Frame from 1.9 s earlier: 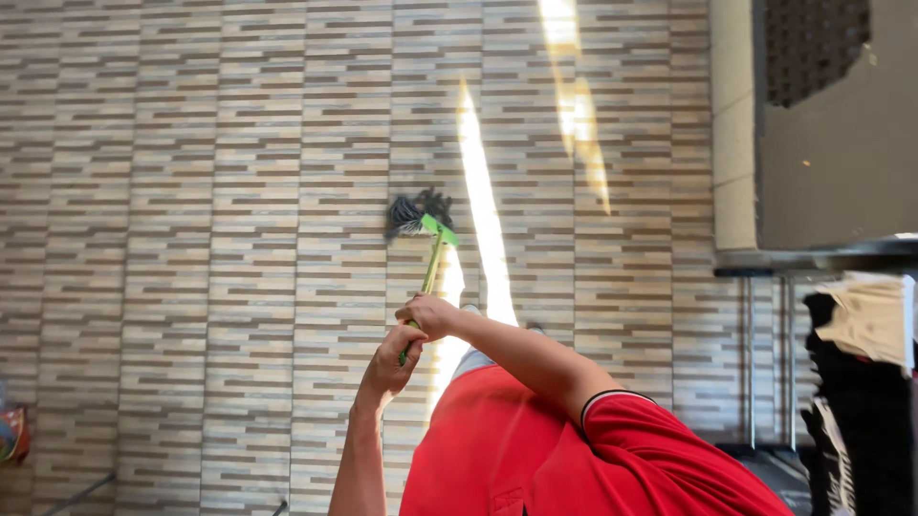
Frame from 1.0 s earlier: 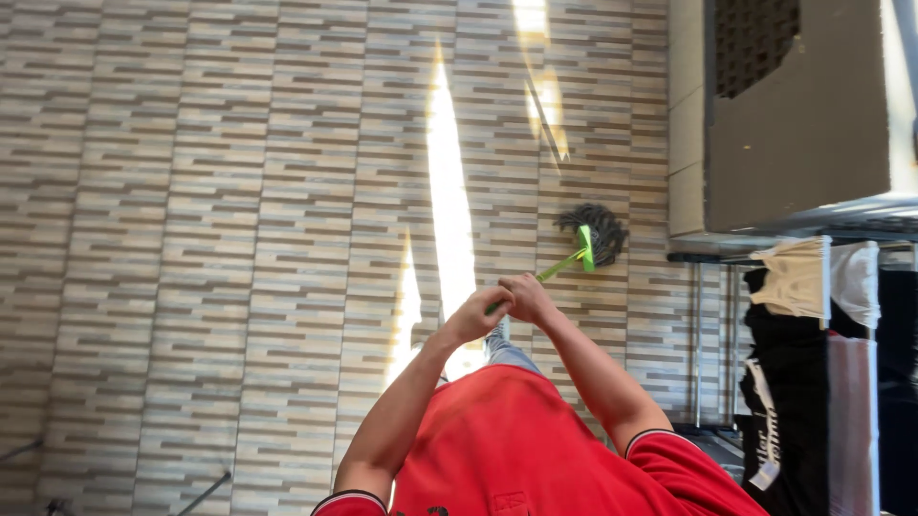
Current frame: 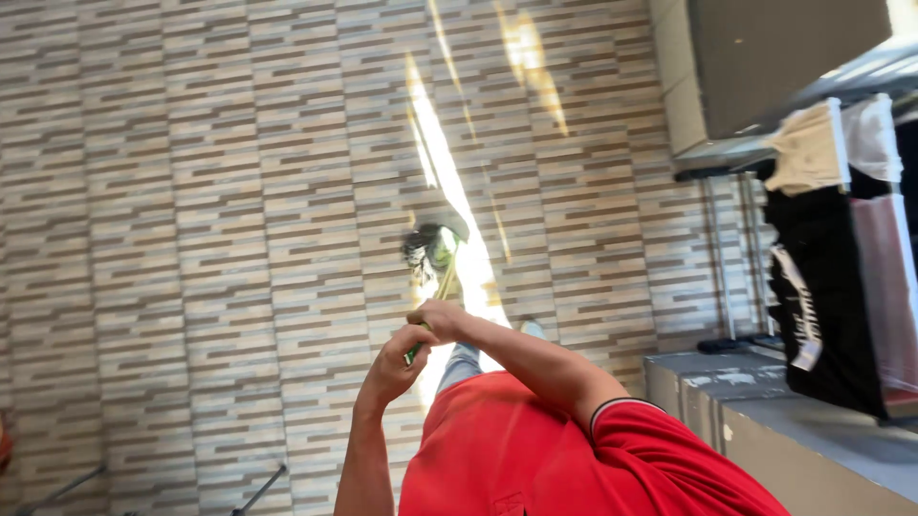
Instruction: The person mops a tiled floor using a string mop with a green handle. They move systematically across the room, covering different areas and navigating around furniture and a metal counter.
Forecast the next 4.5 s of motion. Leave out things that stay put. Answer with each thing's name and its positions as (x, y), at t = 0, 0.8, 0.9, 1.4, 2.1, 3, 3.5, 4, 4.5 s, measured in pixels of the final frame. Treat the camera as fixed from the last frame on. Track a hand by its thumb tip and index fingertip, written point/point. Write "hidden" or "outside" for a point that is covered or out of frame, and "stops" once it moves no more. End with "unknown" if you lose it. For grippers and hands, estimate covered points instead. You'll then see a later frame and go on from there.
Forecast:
string mop with green handle: (448, 269) (598, 306) (559, 308) (356, 404) (599, 381) (328, 493) (364, 496) (580, 505) outside
left hand: (429, 345)/(438, 341) (563, 361)/(568, 356) (508, 377)/(515, 370) (378, 504)/(378, 495) (577, 448)/(581, 437) outside outside outside outside
right hand: (419, 336)/(420, 330) (549, 342)/(552, 338) (504, 355)/(506, 349) (362, 477)/(362, 469) (545, 425)/(548, 405) outside outside (527, 514)/(525, 503) outside

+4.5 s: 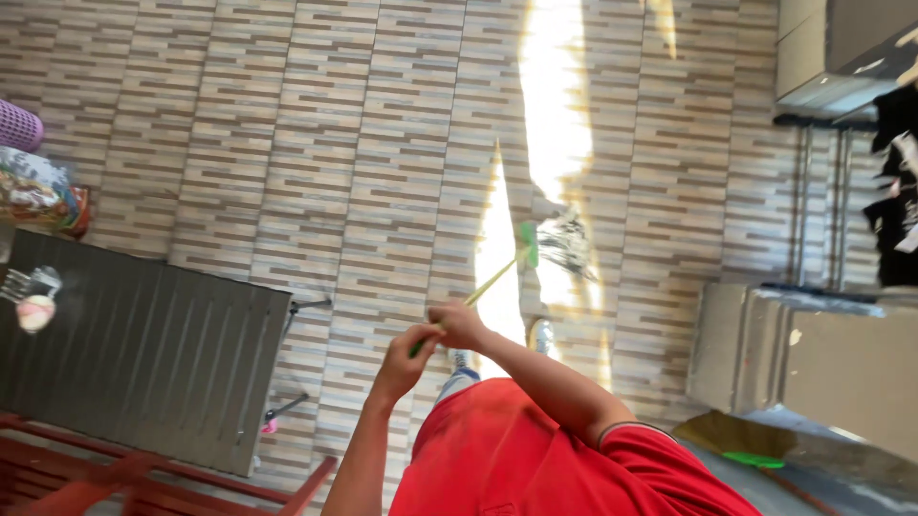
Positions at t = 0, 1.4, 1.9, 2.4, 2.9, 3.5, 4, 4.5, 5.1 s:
string mop with green handle: (503, 269) (744, 444) (727, 455) (483, 457) (465, 430) (684, 342) (472, 352) (490, 443) outside
left hand: (437, 338)/(446, 333) (692, 438)/(698, 436) (700, 400)/(693, 402) (498, 415)/(497, 408) (521, 391)/(521, 384) (702, 258)/(698, 262) (515, 316)/(509, 318) (564, 415)/(553, 421) outside
right hand: (434, 335)/(436, 324) (654, 384)/(656, 390) (691, 369)/(684, 370) (498, 390)/(505, 396) (505, 373)/(501, 376) (679, 244)/(680, 251) (507, 296)/(500, 302) (545, 396)/(544, 398) (682, 509)/(675, 509)

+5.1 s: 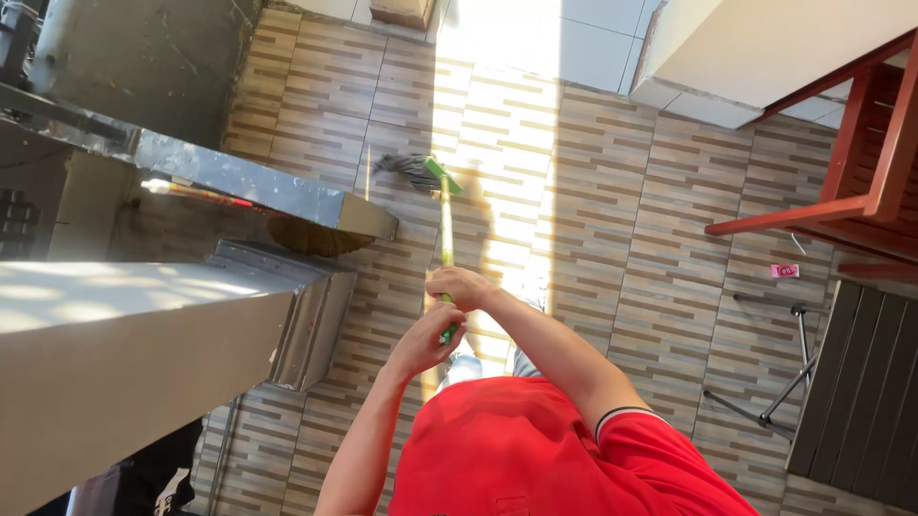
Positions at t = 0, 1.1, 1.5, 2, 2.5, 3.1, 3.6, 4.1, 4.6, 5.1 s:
string mop with green handle: (446, 215) (415, 42) (273, 22) (486, 9) outside outside outside outside outside outside
left hand: (463, 329)/(464, 321) (386, 71)/(390, 79) (348, 85)/(346, 75) (489, 34)/(489, 35) (520, 12)/(526, 13) outside outside outside outside outside
right hand: (434, 298)/(440, 297) (389, 123)/(394, 122) (316, 104)/(319, 108) (466, 92)/(465, 89) (511, 64)/(513, 54) outside outside outside outside outside

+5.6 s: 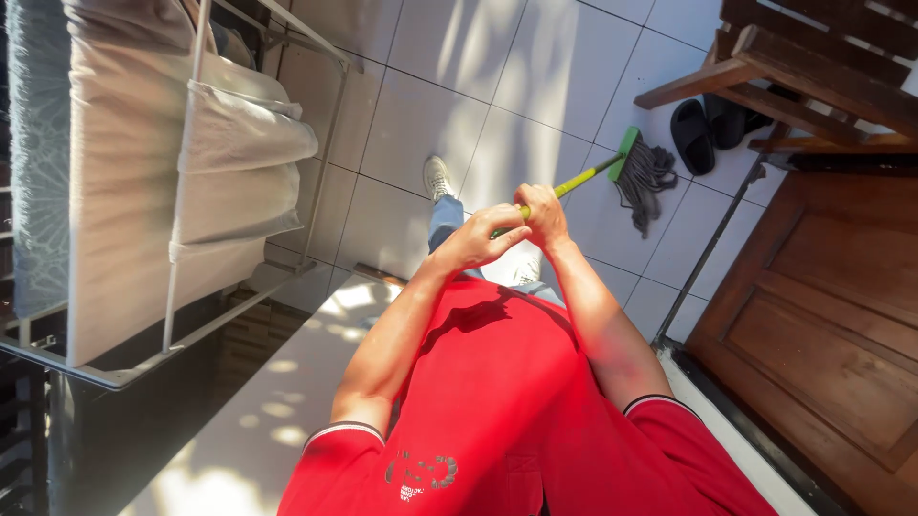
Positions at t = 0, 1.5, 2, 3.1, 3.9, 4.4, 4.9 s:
string mop with green handle: (590, 173) outside outside outside outside outside outside
left hand: (527, 233)/(520, 238) outside outside outside outside outside outside
right hand: (511, 209)/(518, 206) outside outside outside outside outside outside

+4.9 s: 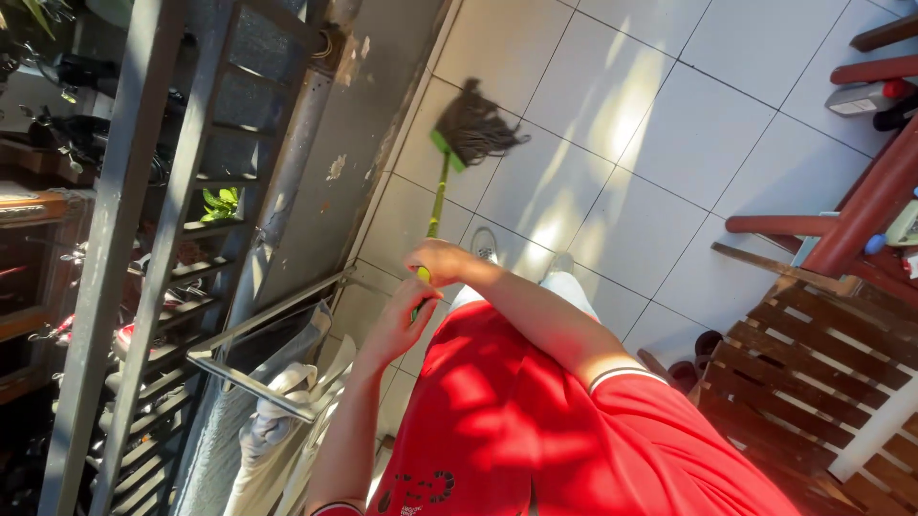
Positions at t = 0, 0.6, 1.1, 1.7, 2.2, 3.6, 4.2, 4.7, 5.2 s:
string mop with green handle: (440, 193) (635, 292) (561, 324) (437, 370) (619, 460) outside outside outside outside
left hand: (436, 303)/(442, 298) (573, 361)/(576, 357) (507, 412)/(510, 410) (416, 478)/(423, 474) outside outside outside outside outside
right hand: (429, 279)/(420, 274) (547, 323)/(560, 321) (499, 355)/(506, 351) (416, 412)/(423, 412) (561, 457)/(568, 457) outside outside outside outside

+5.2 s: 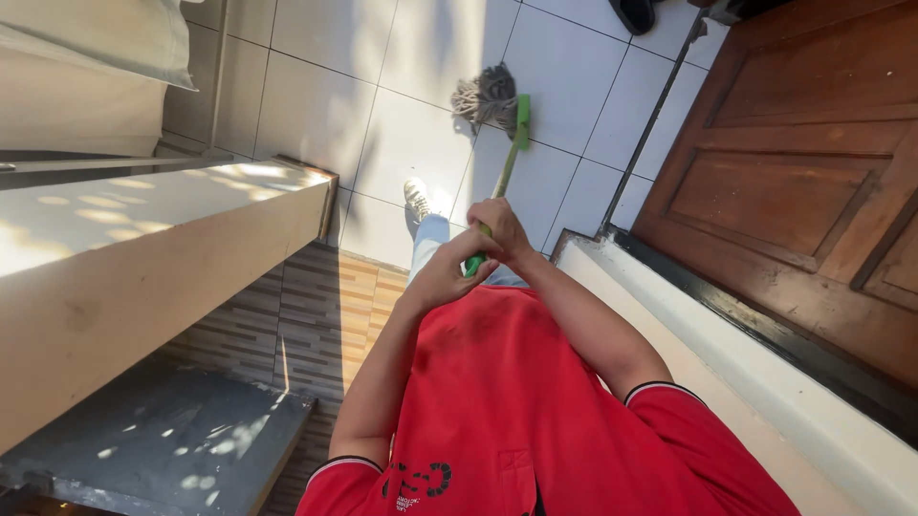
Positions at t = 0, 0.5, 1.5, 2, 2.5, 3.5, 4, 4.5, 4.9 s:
string mop with green handle: (509, 163) (481, 194) (442, 293) (441, 339) (300, 382) (383, 500) (144, 509) outside outside
left hand: (497, 261)/(502, 255) (440, 294)/(437, 290) (413, 401)/(418, 393) (405, 424)/(413, 423) (292, 491)/(298, 484) outside outside outside outside
right hand: (465, 221)/(469, 223) (435, 236)/(436, 240) (411, 340)/(417, 339) (414, 363)/(412, 360) (307, 427)/(307, 427) (369, 498)/(371, 488) outside outside outside

